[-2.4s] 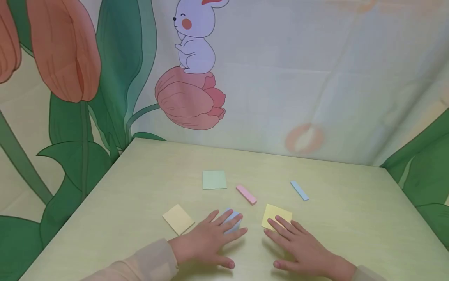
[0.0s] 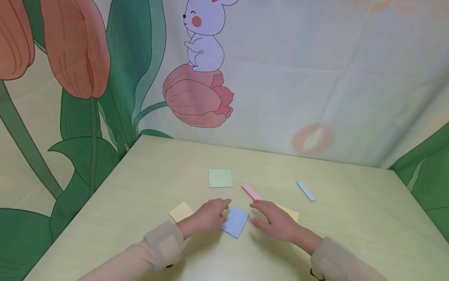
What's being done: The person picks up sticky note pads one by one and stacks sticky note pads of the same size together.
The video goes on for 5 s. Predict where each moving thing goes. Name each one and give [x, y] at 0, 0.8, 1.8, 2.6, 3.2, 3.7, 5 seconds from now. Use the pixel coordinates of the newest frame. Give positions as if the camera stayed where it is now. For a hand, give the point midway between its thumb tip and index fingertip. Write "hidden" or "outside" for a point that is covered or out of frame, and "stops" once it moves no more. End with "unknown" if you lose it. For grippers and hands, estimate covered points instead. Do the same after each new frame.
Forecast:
left hand: [223, 201] [224, 206] [224, 212] [226, 214] [225, 216] [226, 218] [235, 210]
right hand: [244, 204] [243, 203] [238, 209] [237, 209] [241, 212] [241, 212] [255, 219]

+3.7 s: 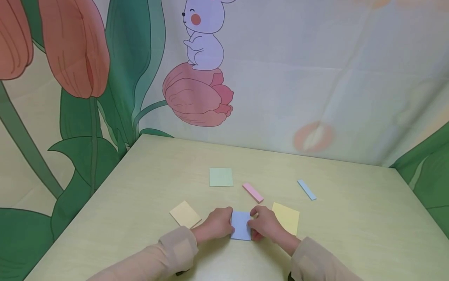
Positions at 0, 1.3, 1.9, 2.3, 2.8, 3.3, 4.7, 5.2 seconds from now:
yellow square sticky note pad: [285, 219] [285, 219] [285, 219] [285, 219] [284, 219] [284, 220] [282, 225] [280, 229]
left hand: [226, 217] [236, 209] [251, 208] [256, 207] [262, 212] [263, 212] [253, 217] [253, 220]
right hand: [241, 211] [256, 218] [268, 210] [277, 205] [282, 204] [282, 205] [281, 212] [280, 215]

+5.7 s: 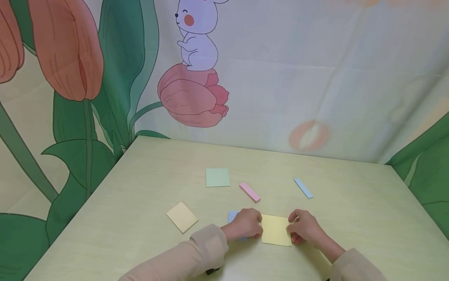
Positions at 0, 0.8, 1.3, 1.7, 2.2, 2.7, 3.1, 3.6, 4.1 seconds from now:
left hand: [250, 220] [258, 220] [259, 223] [259, 223] [260, 227] [257, 216] [252, 205] [246, 194] [244, 192]
right hand: [276, 217] [277, 215] [276, 215] [275, 216] [276, 213] [274, 204] [268, 196] [261, 188] [253, 183]

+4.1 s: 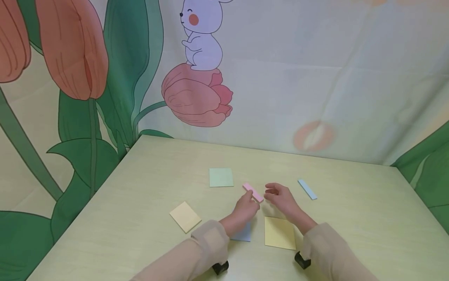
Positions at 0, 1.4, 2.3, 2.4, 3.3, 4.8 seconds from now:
right hand: [256, 184] [253, 185] [255, 191] [256, 192] [254, 194] [252, 194]

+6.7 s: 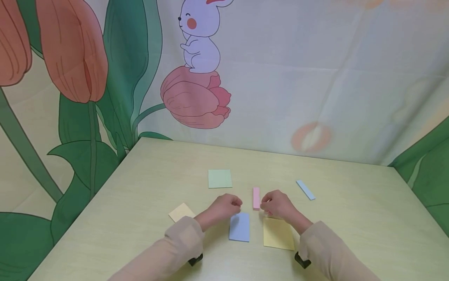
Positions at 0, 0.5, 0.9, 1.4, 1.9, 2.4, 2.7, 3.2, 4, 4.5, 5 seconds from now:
pale orange rectangular sticky note pad: [184, 218] [184, 218] [184, 218] [184, 218] [184, 218] [184, 218] [188, 220] [195, 223] [195, 223] [200, 220] [203, 219]
left hand: [234, 200] [229, 204] [221, 203] [203, 202] [189, 199] [181, 201] [184, 202] [191, 203] [186, 209] [192, 209] [195, 208]
right hand: [252, 199] [245, 201] [238, 204] [225, 207] [215, 211] [213, 212] [213, 213] [212, 212] [208, 208] [209, 210] [209, 211]

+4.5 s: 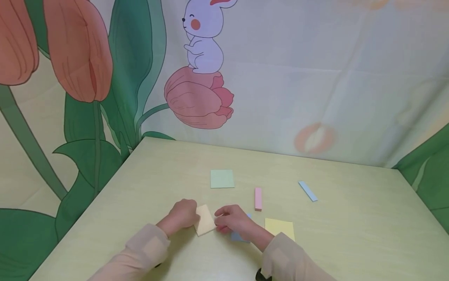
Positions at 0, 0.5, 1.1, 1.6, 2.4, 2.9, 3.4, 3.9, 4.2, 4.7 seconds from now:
pale orange rectangular sticky note pad: [202, 220] [205, 219] [205, 217] [205, 217] [206, 217] [206, 217] [208, 216] [208, 217] [208, 216] [216, 215]
left hand: [194, 208] [197, 207] [198, 207] [200, 213] [204, 218] [207, 220] [206, 218] [205, 219] [204, 218] [211, 217]
right hand: [211, 210] [211, 211] [210, 212] [218, 210] [243, 205] [253, 206] stops

